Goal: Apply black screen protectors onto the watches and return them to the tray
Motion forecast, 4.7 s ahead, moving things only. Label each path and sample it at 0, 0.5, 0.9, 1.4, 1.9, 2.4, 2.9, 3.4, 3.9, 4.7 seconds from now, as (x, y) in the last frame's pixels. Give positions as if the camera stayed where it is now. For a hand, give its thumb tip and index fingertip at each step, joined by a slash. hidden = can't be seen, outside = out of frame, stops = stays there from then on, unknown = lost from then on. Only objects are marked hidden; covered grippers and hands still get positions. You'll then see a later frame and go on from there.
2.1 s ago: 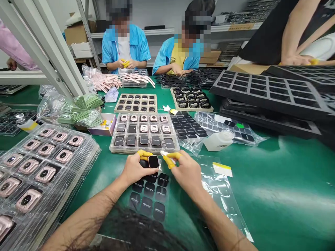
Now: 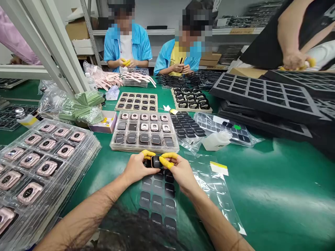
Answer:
rose-gold smartwatch body: (156, 162) (156, 163) (157, 163) (157, 163) (157, 164) (159, 166) (162, 140) (133, 127) stops
rose-gold smartwatch body: (144, 127) (144, 127) (144, 127) (144, 127) (144, 127) (144, 127) (144, 127) (144, 127) (145, 126) (156, 165)
black screen protector: (157, 162) (156, 163) (157, 163) (157, 163) (157, 164) (159, 166) (162, 140) (133, 127) stops
right hand: (159, 160)/(162, 158) (156, 161)/(161, 160) (155, 161)/(160, 160) (156, 161)/(161, 160) (156, 161)/(160, 160) (158, 159)/(159, 154) (158, 137)/(162, 136) (148, 129)/(148, 125) (140, 126)/(147, 125) (157, 160)/(156, 162)

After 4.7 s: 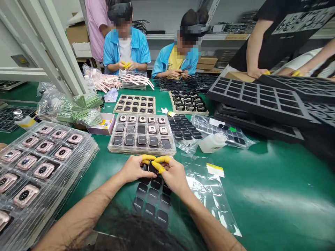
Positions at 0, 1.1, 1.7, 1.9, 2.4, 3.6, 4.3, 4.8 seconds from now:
rose-gold smartwatch body: (153, 167) (153, 164) (152, 167) (152, 162) (153, 165) (157, 174) stops
clear sheet of black screen protectors: (153, 197) (148, 195) (148, 195) (151, 192) (155, 196) (168, 197) stops
small white wiping cloth: hidden (156, 163) (151, 165) (169, 155) (166, 161) hidden hidden (167, 159)
black screen protector: hidden hidden hidden hidden hidden (159, 160) (159, 159) (168, 155)
left hand: (157, 178)/(156, 159) (157, 175)/(156, 159) (156, 173)/(155, 158) (157, 169)/(154, 155) (155, 172)/(158, 159) (158, 184)/(160, 166) (163, 187)/(163, 168) (160, 181)/(160, 166)
right hand: (154, 162)/(153, 163) (156, 165)/(151, 165) (156, 162)/(153, 162) (167, 158)/(163, 153) (159, 163)/(158, 157) (161, 161)/(161, 158) (164, 159)/(164, 161) (168, 155)/(171, 156)

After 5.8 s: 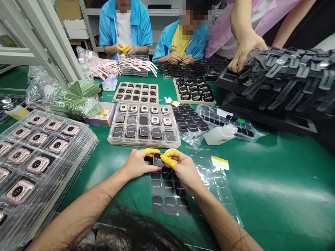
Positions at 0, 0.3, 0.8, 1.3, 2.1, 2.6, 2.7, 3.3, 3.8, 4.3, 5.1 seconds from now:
rose-gold smartwatch body: (158, 160) (158, 161) (158, 160) (158, 160) (159, 162) (156, 127) (145, 119) stops
rose-gold smartwatch body: (155, 120) (155, 120) (155, 120) (155, 120) (155, 120) (155, 120) (155, 120) (155, 120) (158, 158) (156, 159) (153, 160)
black screen protector: (159, 160) (158, 161) (158, 160) (158, 160) (159, 162) (156, 127) (145, 119) stops
left hand: (161, 169)/(160, 153) (160, 169)/(160, 153) (161, 170)/(160, 153) (161, 169)/(160, 153) (162, 170)/(160, 155) (158, 165)/(162, 153) (157, 164)/(162, 155) (159, 165)/(161, 153) (161, 169)/(156, 144) (161, 172)/(160, 154) (156, 173)/(156, 156)
right hand: (161, 156)/(163, 157) (160, 156)/(163, 157) (160, 156)/(163, 157) (160, 157)/(164, 157) (157, 156)/(160, 149) (153, 123)/(155, 123) (146, 116)/(148, 116) (151, 120)/(157, 120) (155, 155)/(156, 150) (172, 155)/(173, 153) (169, 154)/(166, 153)

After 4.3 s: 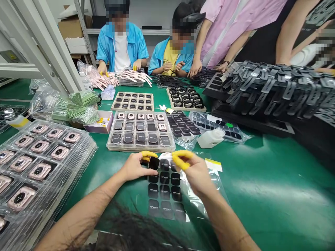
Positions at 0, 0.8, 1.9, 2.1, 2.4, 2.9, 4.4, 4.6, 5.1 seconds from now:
rose-gold smartwatch body: (154, 163) (151, 164) (147, 164) (141, 165) (140, 159) (146, 164) (148, 156) (154, 162) (154, 164)
clear sheet of black screen protectors: (165, 190) (164, 188) (160, 182) (154, 184) (149, 175) (153, 178) (152, 182) (157, 188) (156, 190)
black screen protector: hidden hidden hidden hidden hidden hidden (190, 160) (157, 162) (155, 164)
left hand: (158, 175)/(157, 158) (154, 176)/(154, 160) (150, 173)/(149, 158) (146, 176)/(146, 160) (145, 169)/(142, 155) (149, 173)/(148, 158) (154, 165)/(149, 150) (157, 171)/(155, 156) (156, 172)/(157, 158)
right hand: (168, 158)/(169, 156) (165, 158)/(162, 157) (167, 158)/(165, 149) (166, 157)/(164, 151) (165, 160)/(164, 149) (175, 148)/(173, 148) (183, 156)/(181, 157) (160, 160)/(162, 158) (156, 161)/(159, 161)

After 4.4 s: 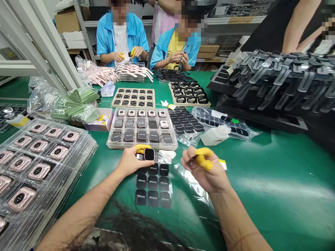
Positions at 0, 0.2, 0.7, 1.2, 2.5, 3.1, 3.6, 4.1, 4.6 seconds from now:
rose-gold smartwatch body: (149, 155) (155, 161) (155, 163) stops
clear sheet of black screen protectors: (153, 181) (158, 187) stops
black screen protector: (193, 160) (158, 161) (156, 163) stops
left hand: (155, 164)/(150, 148) (158, 170)/(156, 155) (158, 171)/(158, 156) (157, 171)/(158, 156) (159, 169)/(156, 155) (156, 170)/(157, 156) stops
right hand: (185, 156)/(184, 156) (161, 159)/(164, 157) (157, 160)/(160, 159) (157, 161)/(161, 160) (156, 159)/(158, 159) (157, 158)/(162, 158) (155, 158)/(161, 158) (156, 158)/(160, 158) (154, 160)/(159, 151)

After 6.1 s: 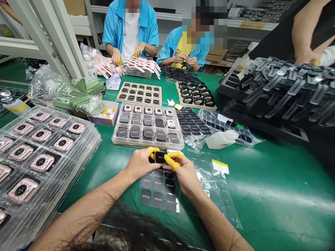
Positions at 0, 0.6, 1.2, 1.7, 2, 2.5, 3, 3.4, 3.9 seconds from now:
rose-gold smartwatch body: (160, 158) (159, 159) (160, 159) (160, 159) (162, 161) (172, 131) (160, 121) stops
rose-gold smartwatch body: (171, 123) (171, 123) (171, 123) (171, 123) (171, 123) (171, 123) (173, 124) (172, 130) (161, 159)
black screen protector: (161, 158) (160, 159) (160, 158) (160, 159) (162, 161) (172, 131) (160, 121) stops
left hand: (160, 164)/(158, 153) (162, 165)/(160, 153) (161, 166)/(159, 152) (162, 166)/(159, 154) (164, 171)/(163, 156) (163, 163)/(163, 151) (162, 162)/(162, 151) (163, 163)/(162, 150) (164, 170)/(161, 152)
right hand: (164, 158)/(166, 157) (163, 157)/(166, 157) (163, 157)/(166, 157) (163, 157)/(166, 153) (164, 154)/(164, 149) (173, 128)/(172, 127) (172, 125)/(173, 123) (165, 132)/(171, 129) (162, 155)/(163, 155)

